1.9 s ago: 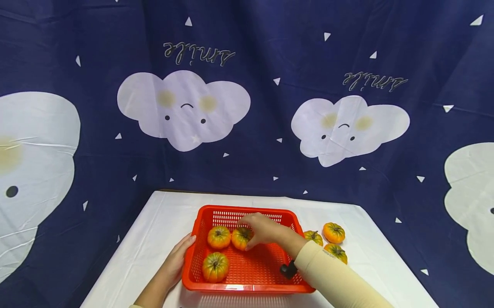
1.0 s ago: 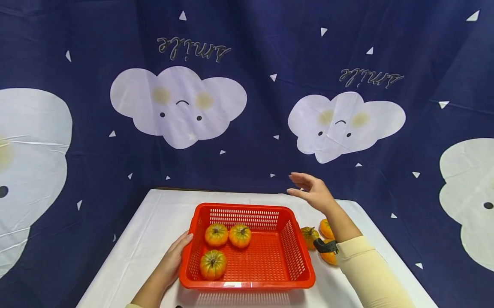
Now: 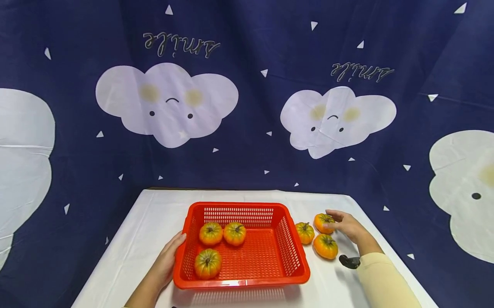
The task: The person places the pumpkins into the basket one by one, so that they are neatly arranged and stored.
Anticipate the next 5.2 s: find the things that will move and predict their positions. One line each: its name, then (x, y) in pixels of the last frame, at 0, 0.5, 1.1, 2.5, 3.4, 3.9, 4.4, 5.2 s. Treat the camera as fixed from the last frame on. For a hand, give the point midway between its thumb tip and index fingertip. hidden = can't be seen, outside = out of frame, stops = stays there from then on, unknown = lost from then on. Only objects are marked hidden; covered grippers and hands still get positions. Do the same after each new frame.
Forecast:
small orange pumpkin: (324, 223) (324, 224) (322, 215) (302, 202) (290, 200) (282, 203) (273, 210) (267, 226)
right hand: (325, 219) (324, 219) (322, 210) (303, 199) (291, 197) (282, 200) (273, 209) (265, 223)

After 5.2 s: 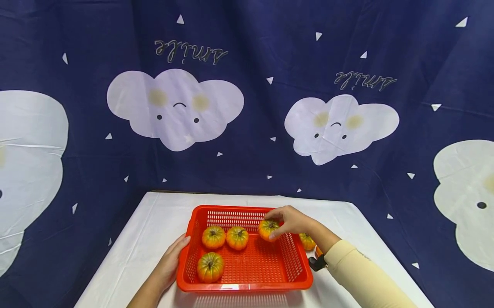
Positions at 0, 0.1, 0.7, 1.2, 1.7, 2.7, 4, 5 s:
small orange pumpkin: (269, 230) (268, 231) (264, 238) stops
small orange pumpkin: (306, 240) (306, 240) (306, 240) (306, 240) (306, 240) (307, 237) (306, 233) (307, 219)
right hand: (268, 227) (266, 230) (260, 239) (258, 238) (279, 207) (307, 233) (306, 232) (306, 219)

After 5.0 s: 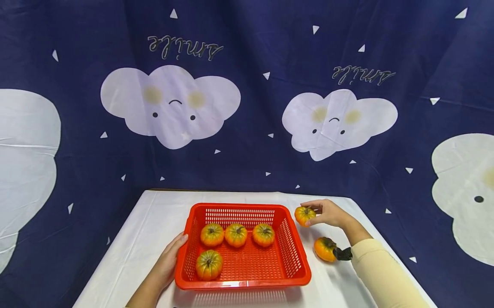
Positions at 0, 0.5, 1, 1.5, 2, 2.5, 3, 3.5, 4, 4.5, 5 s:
small orange pumpkin: (305, 216) (303, 212) (297, 208) (286, 208) (272, 211) (253, 224) (244, 237) (240, 252) (238, 264) stops
right hand: (304, 216) (303, 212) (297, 208) (285, 207) (271, 210) (252, 222) (244, 237) (239, 253) (237, 265) (243, 248) (287, 207)

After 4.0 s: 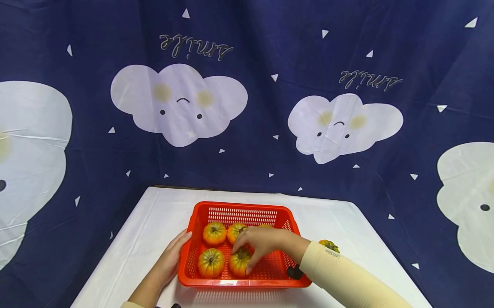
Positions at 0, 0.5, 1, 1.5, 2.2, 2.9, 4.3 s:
small orange pumpkin: (329, 251) (329, 251) (329, 251) (329, 251) (328, 252) (327, 250) (324, 234)
right hand: (239, 264) (246, 247) (291, 209) (316, 213) (326, 246) (325, 246) (323, 228)

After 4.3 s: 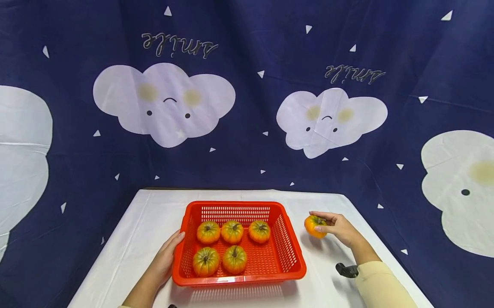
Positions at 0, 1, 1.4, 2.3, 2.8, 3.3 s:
small orange pumpkin: (316, 227) (297, 209) (287, 211) (273, 227) (268, 238) (263, 257)
right hand: (314, 221) (296, 205) (285, 208) (270, 224) (264, 236) (257, 258)

